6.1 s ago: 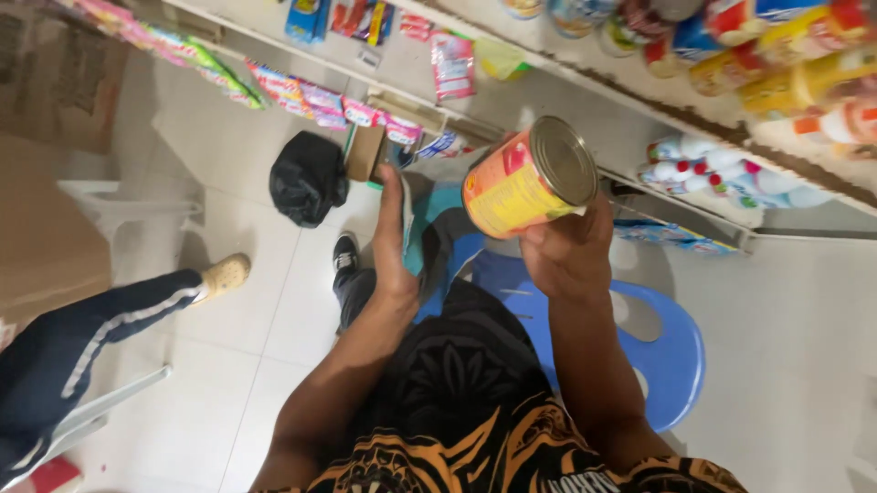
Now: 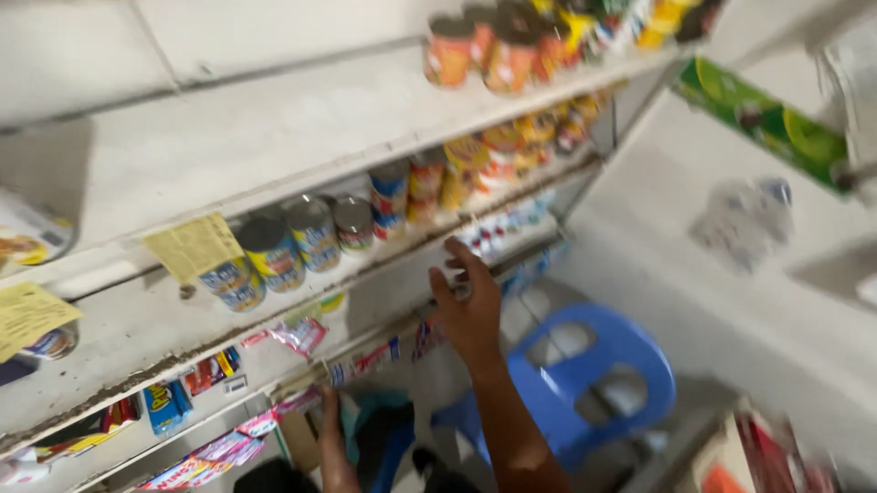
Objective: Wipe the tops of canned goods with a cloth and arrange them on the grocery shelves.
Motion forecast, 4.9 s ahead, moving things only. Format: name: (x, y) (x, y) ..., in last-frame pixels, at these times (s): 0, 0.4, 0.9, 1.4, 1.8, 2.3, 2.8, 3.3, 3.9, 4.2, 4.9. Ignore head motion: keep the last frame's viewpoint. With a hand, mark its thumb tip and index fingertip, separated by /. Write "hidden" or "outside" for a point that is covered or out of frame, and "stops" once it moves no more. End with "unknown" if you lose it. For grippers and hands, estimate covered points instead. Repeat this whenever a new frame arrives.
striped teal, grey and blue cloth: (377, 431) (412, 452) outside outside outside outside outside outside outside outside outside
left hand: (327, 460)/(340, 439) (388, 383)/(422, 383) outside outside outside unknown
right hand: (432, 268)/(448, 239) (504, 414)/(525, 385) outside outside outside outside outside outside outside outside outside

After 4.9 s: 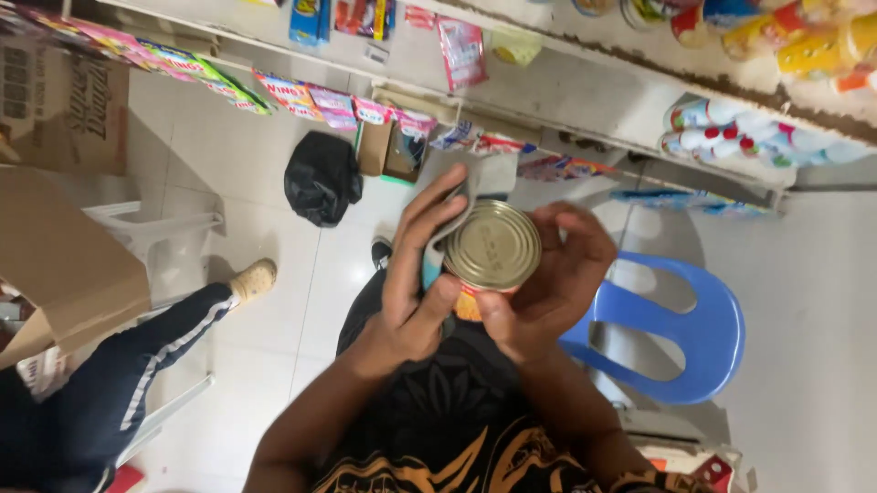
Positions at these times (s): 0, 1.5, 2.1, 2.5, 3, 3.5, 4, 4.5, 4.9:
striped teal, grey and blue cloth: (449, 226) (385, 390) (347, 382) (372, 385) (372, 390) (370, 371) (390, 361) (382, 330) (385, 342)
red and orange labelled tin can: (491, 252) (473, 311) (426, 317) (436, 310) (441, 297) (435, 305) (442, 290) stops
left hand: (460, 282)/(465, 198) (362, 395)/(426, 277) (328, 403)/(368, 284) (350, 395)/(370, 303) (366, 410)/(372, 309) (358, 413)/(354, 260) (376, 371)/(383, 254) (386, 398)/(387, 251) (393, 389)/(389, 247)
right hand: (470, 300)/(567, 223) (421, 396)/(500, 330) (394, 405)/(433, 327) (411, 391)/(453, 310) (415, 381)/(463, 294) (414, 384)/(472, 289) (425, 369)/(468, 263) (423, 371)/(477, 273) (425, 373)/(472, 269)

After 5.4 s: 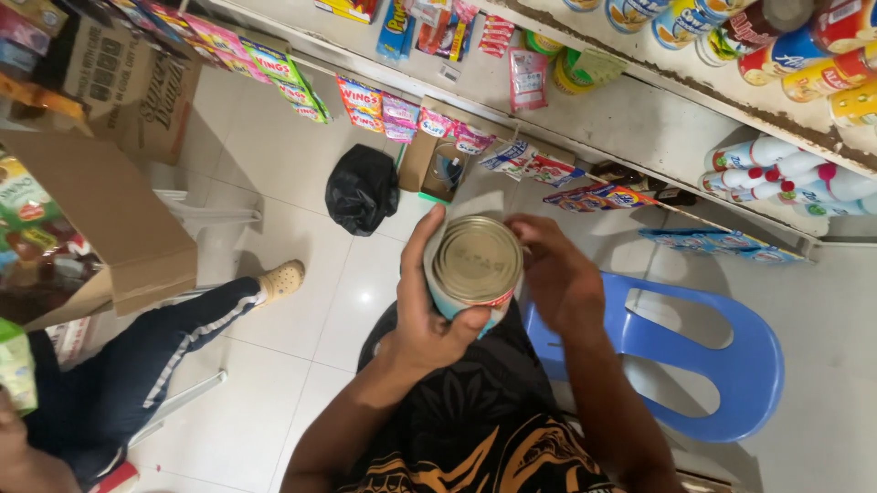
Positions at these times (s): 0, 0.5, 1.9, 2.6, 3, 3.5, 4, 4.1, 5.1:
striped teal, grey and blue cloth: (445, 290) (417, 280) (400, 302) (413, 314) (390, 327) (415, 319) (431, 310) (431, 309) (438, 323)
red and orange labelled tin can: (477, 266) (446, 249) (423, 271) (454, 282) (436, 291) (456, 281) (476, 272) (474, 272) (474, 285)
left hand: (488, 321)/(434, 211) (446, 302)/(403, 194) (417, 306)/(385, 211) (455, 340)/(419, 217) (461, 367)/(388, 224) (478, 345)/(396, 232) (493, 336)/(421, 224) (491, 336)/(421, 226) (501, 347)/(441, 229)
right hand: (591, 294)/(518, 228) (541, 264)/(534, 270) (556, 308)/(547, 291) (439, 330)/(475, 267) (429, 353)/(469, 264) (466, 328)/(479, 254) (487, 320)/(506, 257) (484, 322)/(503, 256) (491, 340)/(500, 270)

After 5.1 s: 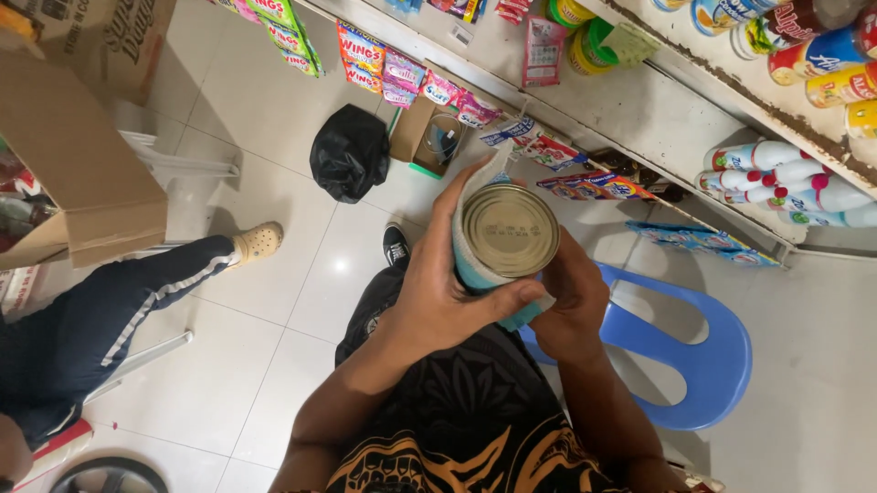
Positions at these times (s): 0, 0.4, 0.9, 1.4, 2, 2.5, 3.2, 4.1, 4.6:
striped teal, grey and blue cloth: (473, 267) (469, 268) (470, 266) (468, 261) (460, 258) (469, 256) (463, 256) (455, 255) (454, 254)
red and orange labelled tin can: (508, 233) (502, 233) (504, 232) (503, 228) (493, 224) (499, 223) (496, 222) stops
left hand: (540, 297)/(487, 163) (531, 291)/(478, 167) (532, 286)/(484, 168) (531, 280)/(484, 164) (523, 274)/(472, 161) (529, 269)/(482, 157) (523, 269)/(479, 162) (516, 268)/(467, 159) (515, 268)/(465, 159)
right hand: (511, 297)/(533, 222) (512, 298)/(527, 225) (501, 292)/(527, 224) (501, 289)/(523, 224) (489, 291)/(515, 220) (495, 287)/(519, 219) (496, 286)/(515, 222) (492, 284)/(512, 218) (489, 282)/(510, 218)

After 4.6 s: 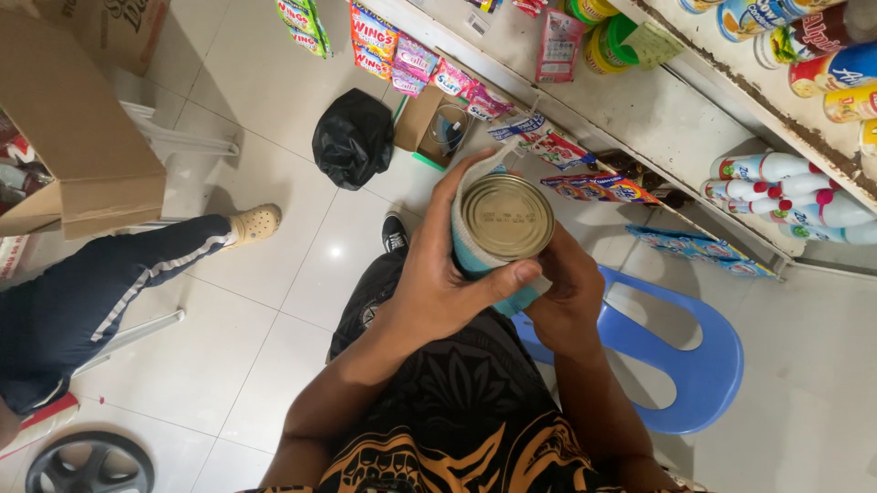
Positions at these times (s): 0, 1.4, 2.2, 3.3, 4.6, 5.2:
striped teal, grey and blue cloth: (470, 253) (473, 255) (465, 253) (464, 252) (457, 256) (428, 222)
red and orange labelled tin can: (507, 219) (507, 220) (502, 217) (503, 215) (499, 216) (463, 217)
left hand: (534, 271)/(488, 154) (535, 272)/(492, 156) (528, 270)/(482, 153) (529, 268)/(483, 150) (521, 279)/(475, 149) (468, 249)/(428, 139)
right hand: (500, 281)/(525, 216) (501, 283)/(528, 216) (498, 277)/(523, 213) (497, 275)/(524, 212) (498, 288)/(519, 221) (478, 291)/(493, 205)

